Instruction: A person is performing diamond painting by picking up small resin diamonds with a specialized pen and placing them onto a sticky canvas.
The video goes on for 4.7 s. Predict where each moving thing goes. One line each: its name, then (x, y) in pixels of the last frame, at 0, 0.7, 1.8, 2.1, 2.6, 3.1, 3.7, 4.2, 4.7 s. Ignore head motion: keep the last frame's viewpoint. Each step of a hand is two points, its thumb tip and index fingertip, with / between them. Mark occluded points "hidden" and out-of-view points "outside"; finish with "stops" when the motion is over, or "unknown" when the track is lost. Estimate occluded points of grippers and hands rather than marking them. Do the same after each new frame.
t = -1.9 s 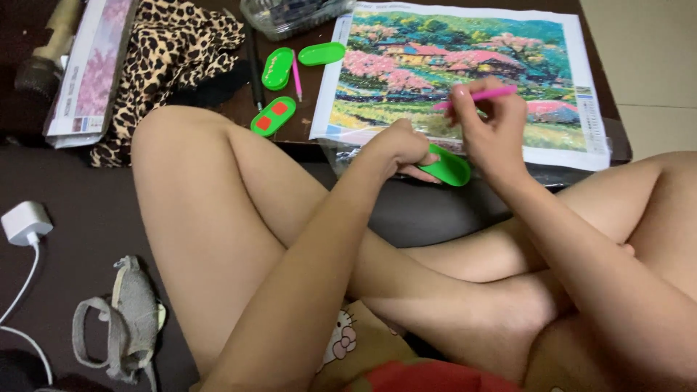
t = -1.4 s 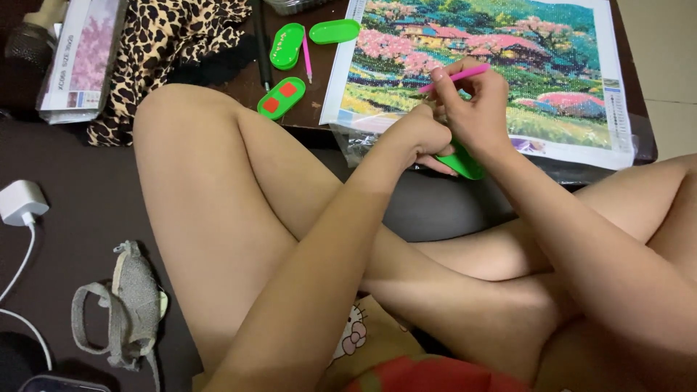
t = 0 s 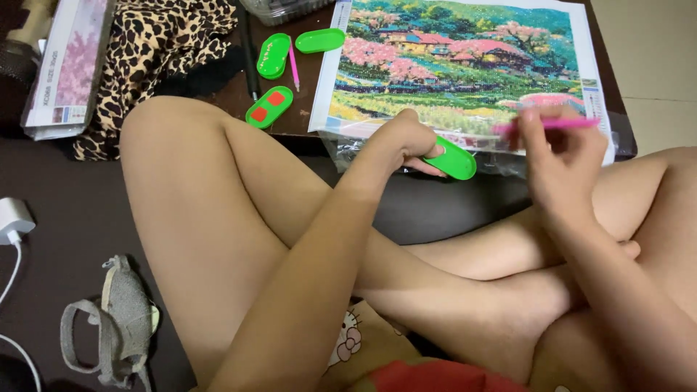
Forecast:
green oval plastic tray: (449, 158) (455, 158) (518, 136) (493, 151) (490, 154) (495, 148) (489, 152) (482, 154) (475, 158)
pink diamond painting pen: (547, 124) (546, 160) (596, 157) (560, 163) (558, 166) (564, 163) (556, 161) (565, 157) (565, 152)
left hand: (436, 149)/(424, 136) (441, 149)/(431, 141) (468, 144)/(453, 156) (457, 119)/(439, 151) (470, 147)/(460, 153) (461, 104)/(455, 143) (473, 137)/(466, 150) (467, 144)/(467, 147) (458, 150)/(455, 149)
right hand: (526, 114)/(519, 122) (521, 148)/(512, 146) (526, 167)/(571, 142) (505, 180)/(539, 160) (505, 183)/(535, 161) (509, 177)/(539, 156) (504, 180)/(535, 159) (533, 156)/(541, 140) (543, 146)/(536, 151)

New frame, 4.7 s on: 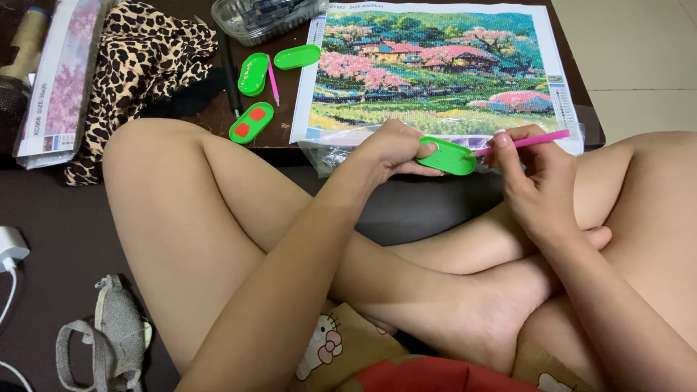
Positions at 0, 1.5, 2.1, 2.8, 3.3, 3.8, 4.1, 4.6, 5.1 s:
green oval plastic tray: (446, 156) (436, 166) (432, 167) (431, 166) (431, 167) (435, 168) (442, 156) (443, 155) (465, 149)
pink diamond painting pen: (521, 143) (405, 78) (401, 83) (398, 84) (400, 80) (398, 82) (494, 99) (492, 150) (521, 148)
left hand: (429, 149)/(427, 148) (420, 159)/(434, 150) (417, 158)/(429, 153) (418, 157)/(429, 153) (416, 157)/(429, 150) (417, 158)/(427, 146) (427, 148)/(418, 143) (426, 147)/(418, 144) (437, 106)/(426, 135)
right hand: (500, 139)/(495, 144) (385, 80)/(383, 88) (382, 85)/(382, 95) (379, 87)/(379, 96) (382, 81)/(381, 96) (380, 84)/(379, 95) (461, 88)/(455, 84) (450, 182)/(465, 140) (466, 177)/(490, 135)

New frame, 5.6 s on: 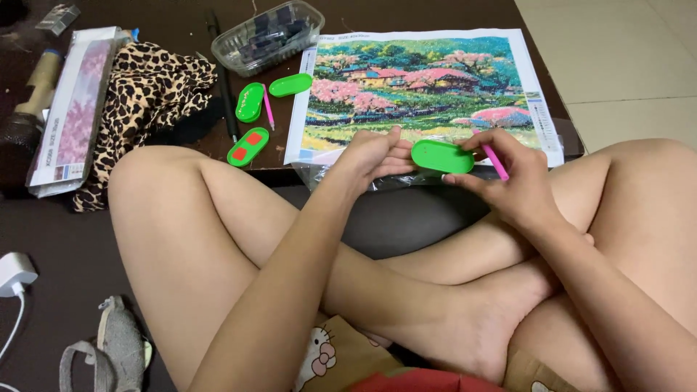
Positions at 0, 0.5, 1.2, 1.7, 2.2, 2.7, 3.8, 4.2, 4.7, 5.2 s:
green oval plastic tray: (442, 157) (436, 157) (431, 160) (431, 161) (431, 160) (431, 161) (431, 160) (426, 155) (422, 156) (416, 151)
pink diamond painting pen: (491, 156) (482, 154) (501, 142) (495, 146) (492, 148) (507, 142) (510, 141) (515, 140) (521, 137) (530, 135)
left hand: (396, 128)/(408, 148) (440, 165)/(432, 162) (430, 168)/(425, 167) (431, 168)/(425, 168) (429, 168)/(422, 165) (431, 169)/(422, 166) (430, 168)/(422, 165) (425, 164)/(421, 163) (422, 164)/(417, 165) (416, 159)/(411, 160)
right hand: (448, 183)/(465, 151) (444, 180)/(460, 147) (485, 136)/(472, 141) (477, 144)/(471, 152) (475, 146)/(469, 151) (488, 138)/(480, 148) (492, 135)/(482, 146) (494, 135)/(483, 145) (501, 130)/(489, 141) (512, 127)/(497, 138)

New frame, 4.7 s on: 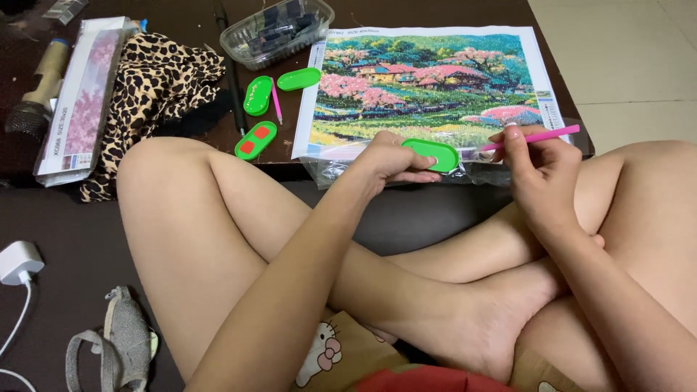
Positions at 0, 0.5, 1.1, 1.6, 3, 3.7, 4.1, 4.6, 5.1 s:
pink diamond painting pen: (530, 138) (540, 137) (489, 153) (483, 155) (493, 153) (496, 150) (493, 122) (427, 99) (406, 104)
left hand: (429, 163)/(424, 165) (423, 158)/(417, 159) (426, 157)/(418, 156) (426, 156)/(419, 155) (426, 162)/(419, 159) (424, 160)/(416, 158) (423, 164)/(413, 158) (418, 170)/(412, 167) (418, 174)/(418, 165)
right hand: (510, 131)/(498, 142) (522, 128)/(505, 139) (483, 146)/(465, 146) (475, 145)/(459, 146) (485, 140)/(470, 154) (490, 138)/(471, 150) (486, 110)/(465, 127) (414, 97)/(407, 99) (395, 104)/(392, 105)

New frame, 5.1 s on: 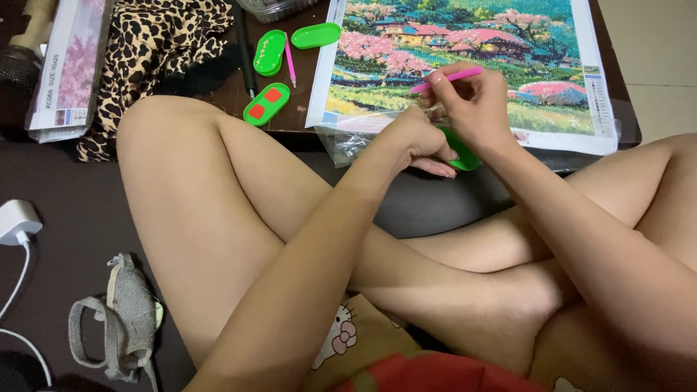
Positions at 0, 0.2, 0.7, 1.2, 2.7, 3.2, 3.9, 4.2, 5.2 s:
green oval plastic tray: (457, 151) (457, 157) (460, 160) (461, 160) (458, 158) (454, 157) (458, 143) (458, 134) (464, 131)
pink diamond painting pen: (446, 79) (439, 81) (434, 84) (431, 84) (417, 101) (477, 82) (591, 103) (590, 104) (530, 121)
left hand: (449, 158)/(448, 148) (447, 161)/(449, 148) (446, 161)/(445, 146) (447, 161)/(445, 147) (448, 162)/(428, 125) (450, 166)/(439, 157) (456, 151)/(449, 144) (458, 143)/(453, 139) (447, 103)/(449, 122)
right hand: (433, 79)/(429, 79) (424, 82)/(420, 83) (421, 84)/(415, 89) (418, 86)/(414, 88) (420, 115)/(396, 108) (463, 85)/(446, 75) (581, 93)/(560, 92) (575, 94)/(552, 99) (514, 114)/(502, 114)

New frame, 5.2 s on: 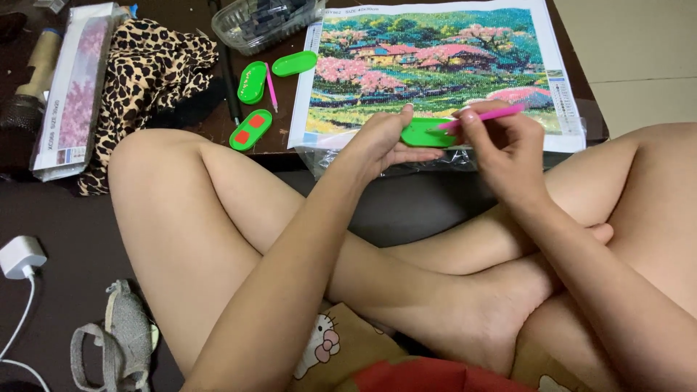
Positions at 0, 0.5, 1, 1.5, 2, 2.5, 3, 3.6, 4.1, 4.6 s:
green oval plastic tray: (430, 133) (434, 138) (434, 139) (435, 139) (435, 146) (434, 146) (426, 152) (426, 150) stops
pink diamond painting pen: (479, 118) (468, 123) (469, 125) (470, 122) (483, 75) (390, 69) (385, 81) (384, 80) stops
left hand: (409, 108)/(416, 125) (415, 108)/(427, 130) (414, 110)/(426, 131) (416, 110)/(425, 130) (420, 122)/(422, 142) (421, 125)/(432, 130) (408, 129)/(423, 129) stops
right hand: (463, 113)/(453, 114) (459, 120)/(450, 122) (459, 118)/(451, 122) (463, 119)/(452, 122) (470, 71)/(461, 75) (380, 75)/(378, 75) (375, 83)/(374, 87) (371, 85)/(370, 87) stops

